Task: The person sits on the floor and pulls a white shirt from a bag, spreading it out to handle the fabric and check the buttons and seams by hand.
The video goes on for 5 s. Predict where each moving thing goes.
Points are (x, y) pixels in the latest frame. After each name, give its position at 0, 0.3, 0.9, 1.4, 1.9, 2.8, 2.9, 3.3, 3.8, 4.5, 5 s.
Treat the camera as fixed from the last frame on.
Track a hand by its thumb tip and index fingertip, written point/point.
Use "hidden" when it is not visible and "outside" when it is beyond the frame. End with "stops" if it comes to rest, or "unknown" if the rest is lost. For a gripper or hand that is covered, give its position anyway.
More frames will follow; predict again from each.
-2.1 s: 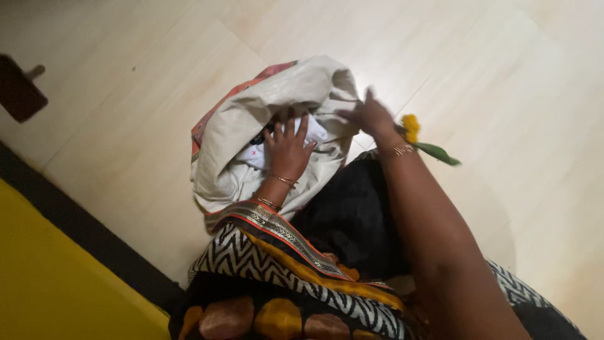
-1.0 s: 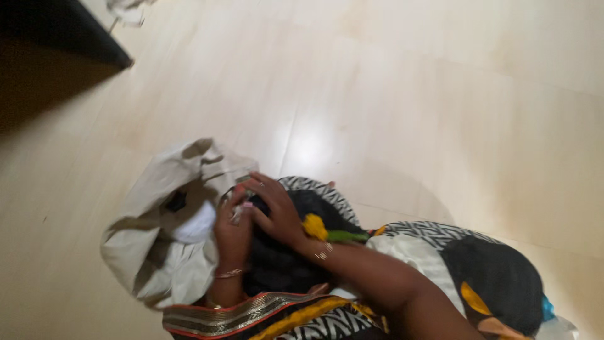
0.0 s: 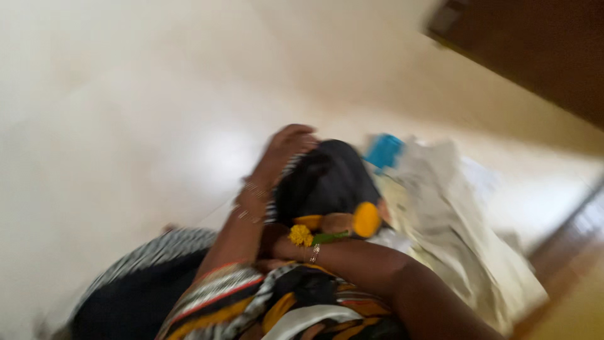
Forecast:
white button-up shirt: (458, 231) (458, 231) (468, 188) outside (505, 123) (426, 130) (435, 132) (442, 128) (438, 123) (449, 124) (425, 121)
left hand: (305, 138)/(312, 132) (352, 148)/(350, 134) (415, 185)/(400, 147) (538, 136)/(513, 95) (423, 126)/(411, 104) (382, 157)/(381, 155) (386, 156)/(387, 151) (394, 151)/(390, 153) (401, 165)/(396, 165) (420, 170)/(420, 159) (402, 178)/(398, 163)
right hand: (271, 225)/(270, 212) (335, 179)/(332, 172) (414, 150)/(419, 135) outside (477, 169)/(473, 156) (488, 161)/(495, 154) (476, 164)/(483, 155) (383, 211)/(388, 210) (370, 212)/(374, 208) (419, 164)/(424, 165) (408, 170)/(406, 167)

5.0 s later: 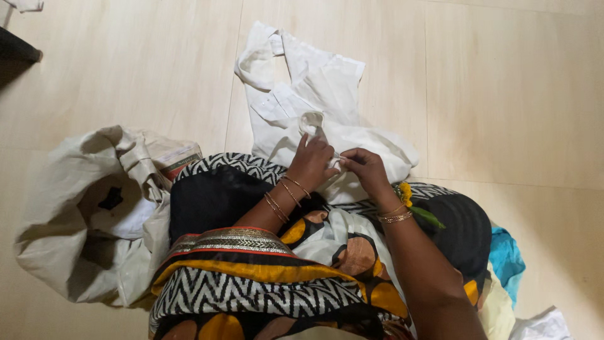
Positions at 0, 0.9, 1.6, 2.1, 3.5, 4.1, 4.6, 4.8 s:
white button-up shirt: (316, 113) (313, 115) (304, 107) (317, 103) (320, 107) (321, 106) (332, 102) (332, 98)
left hand: (336, 171)/(329, 156) (319, 139)/(318, 134) (327, 135)/(324, 134) (343, 141)/(341, 141) (347, 145)/(344, 143) (349, 149)/(346, 148) (326, 123)/(328, 128) (322, 118)/(324, 126)
right hand: (344, 161)/(342, 158) (335, 267)/(335, 256) (358, 144)/(351, 149) (360, 129)/(356, 141) (363, 133)/(355, 152) (357, 138)/(358, 151) (398, 119)/(390, 121) (432, 118)/(430, 110)

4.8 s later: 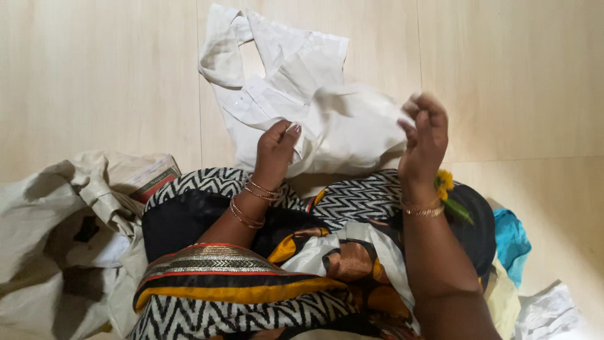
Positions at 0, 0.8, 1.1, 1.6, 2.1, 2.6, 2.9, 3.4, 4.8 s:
white button-up shirt: (307, 104) (302, 103) (301, 104) (302, 101) (329, 128) (334, 118) (329, 118) (325, 116) (328, 124)
left hand: (297, 128)/(301, 137) (297, 130)/(296, 137) (271, 117)/(272, 119) (245, 105)/(250, 112) (259, 120)/(253, 110) (315, 151)/(310, 141) (318, 157)/(313, 152) (322, 145)/(311, 137) (316, 140)/(318, 158)
right hand: (426, 119)/(423, 109) (344, 140)/(347, 148) (362, 138)/(359, 137) (420, 123)/(418, 130) (390, 127)/(407, 105) (337, 152)/(347, 132) (339, 143)/(350, 128) (339, 150)/(337, 147) (324, 150)/(322, 154)

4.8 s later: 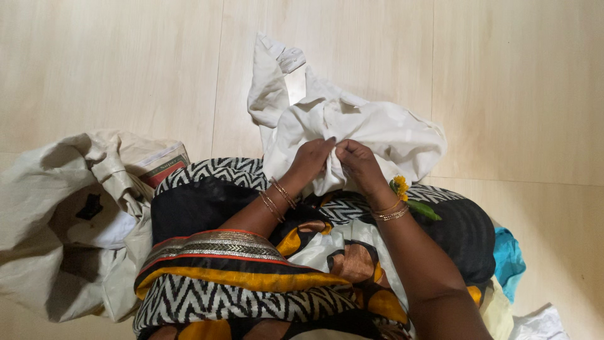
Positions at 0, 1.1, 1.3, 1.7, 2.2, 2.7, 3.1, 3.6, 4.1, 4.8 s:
white button-up shirt: (344, 125) (344, 127) (345, 126) (344, 119) (344, 123) (339, 124) (379, 126) (333, 128) (332, 123) (332, 123)
left hand: (332, 139)/(332, 157) (302, 118)/(307, 133) (303, 119)/(307, 131) (339, 150)/(335, 153) (335, 146)/(333, 154) (326, 133)/(333, 140) (324, 168)/(327, 166) (322, 140)/(311, 116) (329, 152)/(323, 136) (330, 145)/(327, 140)
right hand: (340, 149)/(337, 153) (358, 139)/(361, 145) (338, 156)/(349, 157) (352, 143)/(354, 153) (343, 152)/(344, 159) (390, 125)/(388, 132) (448, 156)/(453, 147) (390, 126)/(412, 97) (351, 146)/(353, 143) (343, 160)/(350, 154)

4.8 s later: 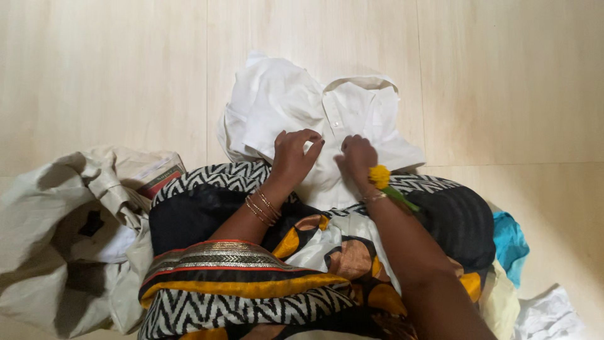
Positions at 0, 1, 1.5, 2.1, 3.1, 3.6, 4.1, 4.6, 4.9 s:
left hand: (321, 144)/(318, 139) (331, 154)/(322, 154) (333, 163)/(321, 167) (337, 169)/(327, 176) (315, 139)/(317, 151) (322, 140)/(321, 150) (319, 138)/(324, 146) (329, 147)/(331, 156) (343, 167)/(337, 171)
right hand: (339, 158)/(345, 151) (336, 146)/(333, 142) (386, 122)/(384, 117) (337, 137)/(341, 139) (327, 149)/(326, 150) (329, 142)/(326, 146) (327, 146)/(324, 148) (382, 117)/(384, 112) (340, 137)/(346, 137)

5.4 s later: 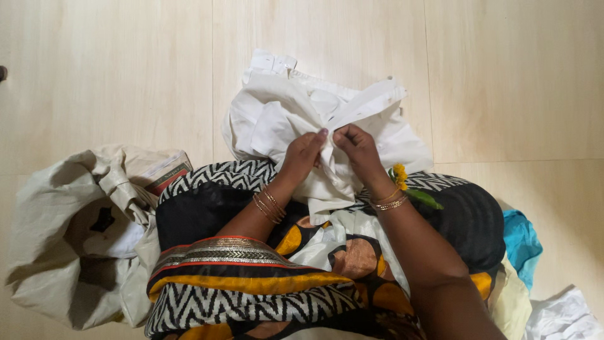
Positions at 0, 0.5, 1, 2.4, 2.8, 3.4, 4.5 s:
white button-up shirt: (323, 123) (322, 122) (324, 121) (327, 122) (327, 122) (330, 130) (343, 140)
left hand: (323, 134)/(324, 151) (321, 136)/(325, 149) (320, 135)/(324, 144) (323, 136)/(321, 146) (317, 133)/(324, 140) (305, 127)/(312, 131) (315, 136)/(314, 128)
right hand: (337, 137)/(336, 140) (334, 139)/(332, 141) (331, 139)/(327, 140) (332, 138)/(332, 143) (327, 142)/(329, 146) (378, 115)/(368, 116) (312, 188)/(297, 175)

